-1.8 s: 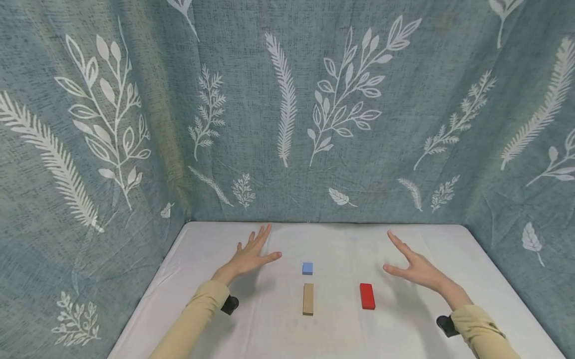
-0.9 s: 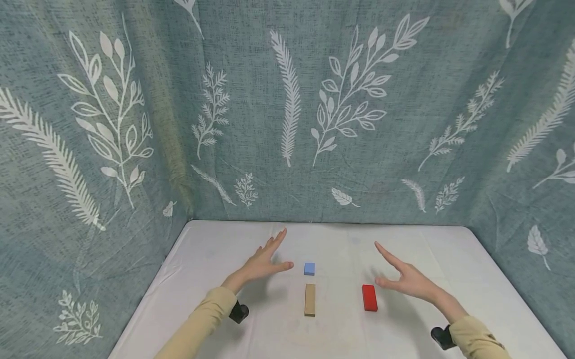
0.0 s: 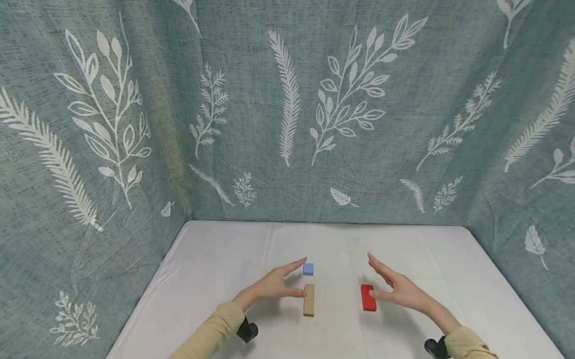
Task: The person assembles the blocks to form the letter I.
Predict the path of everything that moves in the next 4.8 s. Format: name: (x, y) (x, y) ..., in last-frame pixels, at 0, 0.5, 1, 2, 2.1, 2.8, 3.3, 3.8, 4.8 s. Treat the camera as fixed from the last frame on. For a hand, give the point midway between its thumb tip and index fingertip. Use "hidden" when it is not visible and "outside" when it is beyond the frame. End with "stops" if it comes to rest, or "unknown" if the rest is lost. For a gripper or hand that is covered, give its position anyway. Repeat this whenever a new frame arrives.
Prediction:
left hand: (295, 272) (297, 287) (298, 290) (297, 296) stops
right hand: (354, 270) (354, 277) (355, 284) (355, 294) (355, 294) (355, 293) (355, 294) (355, 292) (349, 286)

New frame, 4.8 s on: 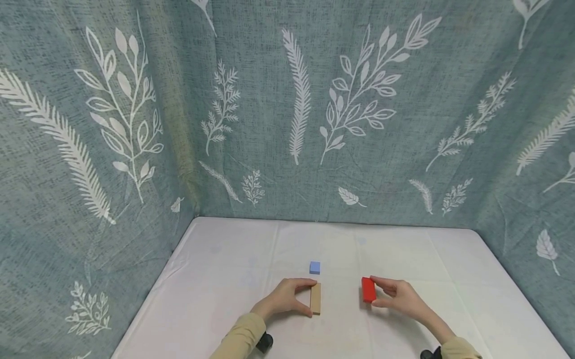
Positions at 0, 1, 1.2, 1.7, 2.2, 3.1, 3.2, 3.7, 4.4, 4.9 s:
red rectangular block: (368, 290) (361, 294) (360, 295) (357, 299) (355, 304) (355, 308) stops
right hand: (356, 286) (349, 289) (348, 290) (345, 294) (343, 300) (342, 304) stops

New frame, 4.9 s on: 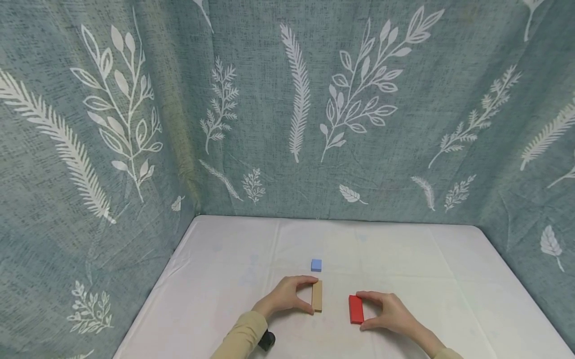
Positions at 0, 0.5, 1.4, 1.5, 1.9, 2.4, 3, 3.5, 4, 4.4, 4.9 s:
long natural wood block: (317, 296) (317, 296) (317, 296) (317, 296) (317, 296) (317, 296) (317, 296) (317, 296) (315, 287) (316, 276) (317, 261)

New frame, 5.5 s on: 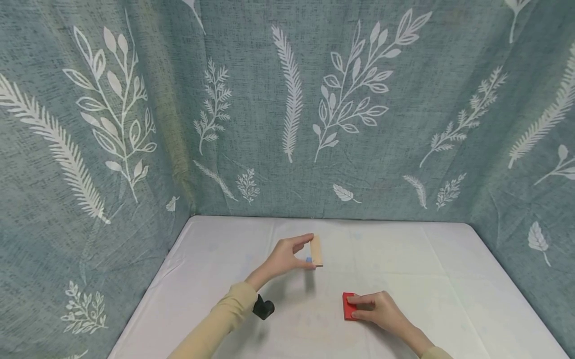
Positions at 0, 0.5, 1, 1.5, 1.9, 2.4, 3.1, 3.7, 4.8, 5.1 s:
long natural wood block: (316, 250) (323, 250) (328, 251) (333, 254) (338, 257) (342, 259) (352, 260) (352, 260) (350, 269) (350, 271)
left hand: (303, 248) (309, 247) (314, 248) (319, 251) (323, 254) (328, 257) (337, 257) (337, 258) (335, 265) (336, 267)

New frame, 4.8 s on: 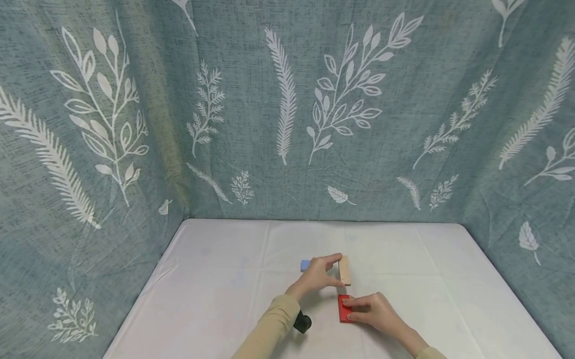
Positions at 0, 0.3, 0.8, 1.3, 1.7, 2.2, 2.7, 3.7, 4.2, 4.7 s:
long natural wood block: (345, 270) (345, 272) (344, 276) (342, 279) stops
left hand: (331, 267) (331, 269) (331, 273) (330, 276) stops
right hand: (331, 306) (332, 306) (332, 306) (332, 307) (331, 306) (332, 306) (332, 305) (332, 304) (332, 290) (330, 290)

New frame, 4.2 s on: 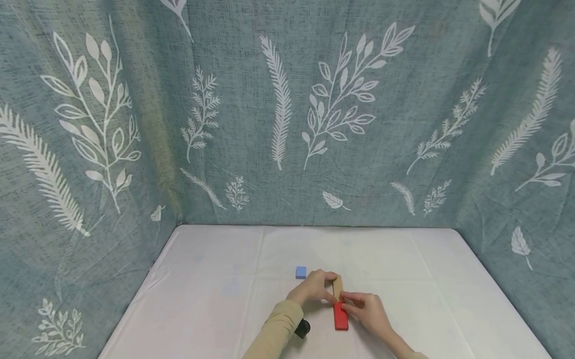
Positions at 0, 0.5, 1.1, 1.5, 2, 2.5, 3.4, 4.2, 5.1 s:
left hand: (325, 286) (325, 285) (325, 285) (323, 282) (308, 259) (291, 258) (288, 269) (287, 270) (287, 263)

